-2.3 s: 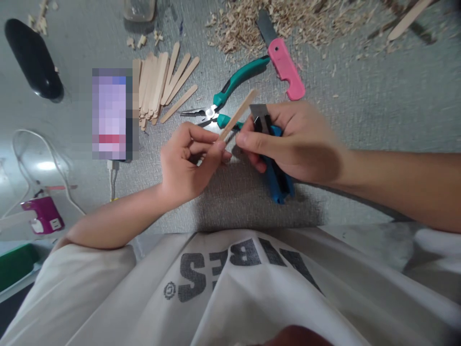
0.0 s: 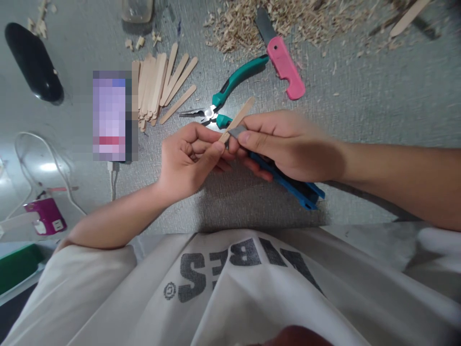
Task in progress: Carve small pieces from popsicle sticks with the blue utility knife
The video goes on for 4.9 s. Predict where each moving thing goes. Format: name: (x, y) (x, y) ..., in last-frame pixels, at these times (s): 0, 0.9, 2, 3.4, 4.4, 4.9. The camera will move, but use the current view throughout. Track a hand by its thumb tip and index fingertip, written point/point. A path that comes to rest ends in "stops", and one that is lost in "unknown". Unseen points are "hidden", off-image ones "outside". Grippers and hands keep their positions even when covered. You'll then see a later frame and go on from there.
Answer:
wooden popsicle stick: (235, 122) (234, 122) (229, 126) (230, 121) (231, 122) (220, 148)
blue utility knife: (277, 173) (279, 177) (279, 186) (283, 176) (273, 179) hidden
left hand: (233, 142)/(218, 147) (235, 146)/(227, 146) (226, 150)/(223, 154) (238, 145)/(223, 155) (238, 147)/(223, 150) (230, 165)/(212, 159)
right hand: (224, 139)/(236, 156) (220, 140)/(240, 160) (231, 144)/(255, 161) (218, 145)/(244, 162) (221, 140)/(240, 161) (233, 193)/(228, 193)

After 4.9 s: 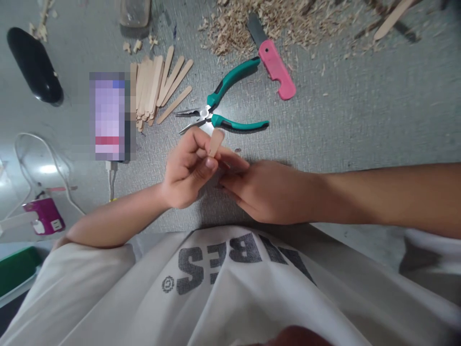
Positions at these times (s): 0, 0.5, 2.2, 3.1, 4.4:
wooden popsicle stick: (215, 146) (235, 164) (225, 129) (223, 133) (230, 129)
blue utility knife: hidden hidden (266, 187) (280, 190) (263, 184)
left hand: (223, 162)/(207, 158) (239, 186)/(218, 179) (222, 153)/(217, 158) (223, 157)/(217, 164) (222, 143)/(217, 154)

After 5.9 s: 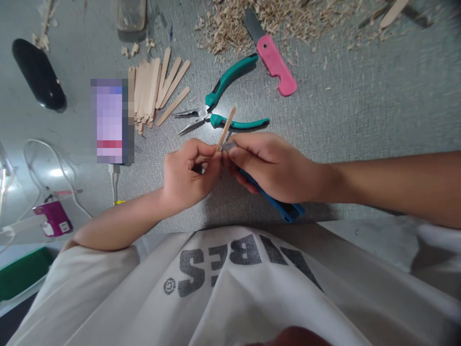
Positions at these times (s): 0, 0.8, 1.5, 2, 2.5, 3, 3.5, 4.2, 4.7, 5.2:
wooden popsicle stick: (225, 132) (223, 129) (226, 126) (226, 128) (225, 132) (224, 135) (226, 127) (223, 124) (235, 135) (226, 130)
blue utility knife: (262, 189) (273, 184) (262, 185) (263, 184) (268, 192) (279, 189) (273, 181) (264, 178) (271, 181) (270, 173)
left hand: (220, 154)/(215, 161) (224, 152)/(215, 164) (223, 148)/(214, 156) (222, 148)/(214, 157) (223, 155)/(217, 159) (227, 157)/(218, 166) (227, 147)/(215, 157) (221, 149)/(214, 156) (223, 156)/(220, 159) (211, 139)/(208, 148)
right hand: (224, 151)/(242, 176) (220, 150)/(236, 165) (223, 148)/(240, 167) (221, 148)/(239, 166) (220, 148)/(239, 170) (215, 154)/(237, 170) (220, 148)/(237, 163) (214, 146)/(238, 164) (219, 152)/(233, 158) (218, 139)/(241, 141)

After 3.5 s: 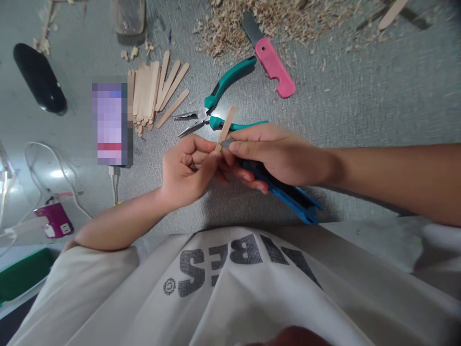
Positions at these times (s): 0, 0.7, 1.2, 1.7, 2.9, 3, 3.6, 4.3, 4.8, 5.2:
wooden popsicle stick: (225, 130) (222, 127) (234, 137) (226, 132) (221, 142) (223, 137) (207, 129) (223, 132) (223, 134) (223, 143)
blue utility knife: (272, 183) (264, 180) (271, 183) (270, 176) (258, 181) (259, 181) (257, 178) (260, 184) (262, 186) (269, 195)
left hand: (226, 150)/(215, 159) (220, 151)/(213, 158) (222, 158)/(220, 161) (210, 142)/(208, 150) (222, 162)/(209, 177) (225, 162)/(214, 175) (218, 151)/(216, 165) (219, 150)/(218, 170) (218, 153)/(214, 171) (216, 163)/(209, 176)
right hand: (220, 150)/(237, 165) (213, 149)/(237, 166) (218, 154)/(233, 160) (218, 142)/(240, 144) (213, 160)/(234, 165) (213, 160)/(234, 162) (221, 147)/(234, 166) (225, 148)/(241, 169) (226, 147)/(247, 173) (226, 154)/(247, 175)

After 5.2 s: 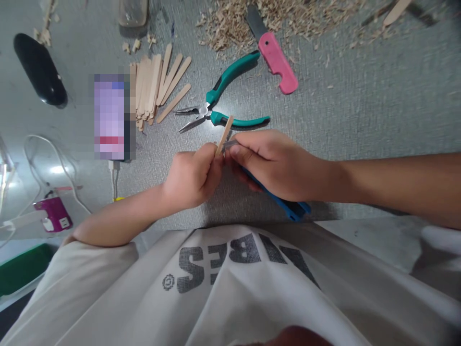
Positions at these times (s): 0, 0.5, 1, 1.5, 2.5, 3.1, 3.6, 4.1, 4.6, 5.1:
wooden popsicle stick: (224, 138) (223, 136) (225, 131) (225, 134) (223, 128) (224, 134) (225, 134) (225, 128) (225, 130) (226, 136)
blue utility knife: (269, 191) (272, 185) (264, 179) (267, 185) (269, 179) (275, 188) (277, 188) (271, 178) (271, 185) (278, 194)
left hand: (217, 159)/(209, 172) (224, 156)/(212, 174) (226, 149)/(215, 173) (220, 151)/(216, 171) (225, 144)/(215, 168) (224, 151)/(222, 167) (225, 154)/(220, 171) (228, 146)/(222, 168) (226, 147)/(223, 165) (227, 151)/(214, 173)
right hand: (227, 151)/(247, 171) (217, 152)/(244, 170) (217, 144)/(241, 164) (226, 147)/(246, 169) (221, 145)/(238, 161) (219, 149)/(244, 166) (227, 152)/(243, 168) (221, 144)/(237, 161) (216, 146)/(241, 163) (224, 154)/(244, 169)

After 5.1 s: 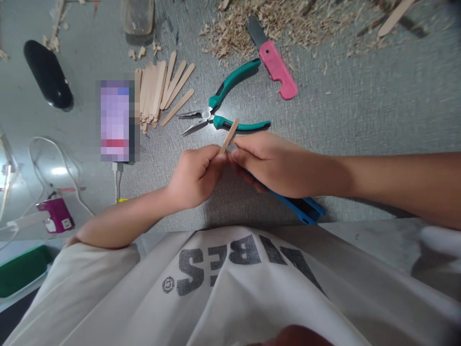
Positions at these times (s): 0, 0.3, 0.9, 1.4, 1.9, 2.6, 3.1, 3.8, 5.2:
wooden popsicle stick: (228, 139) (228, 137) (228, 132) (230, 131) (230, 131) (219, 124) (221, 128) stops
blue utility knife: (279, 196) (278, 191) (280, 183) (275, 184) (265, 152) (236, 144) (250, 153) stops
left hand: (229, 153)/(216, 175) (236, 153)/(222, 175) (232, 148)/(226, 171) (229, 148)/(224, 168) (225, 145)/(222, 165) (220, 143)/(221, 163) (222, 144)/(221, 164) (222, 149)/(219, 166) (219, 142)/(211, 169)
right hand: (226, 156)/(246, 171) (221, 155)/(242, 170) (217, 150)/(241, 164) (223, 148)/(243, 165) (233, 147)/(260, 160) (227, 150)/(249, 166) (227, 161)/(258, 165) (223, 159)/(258, 166) (219, 162)/(250, 168)

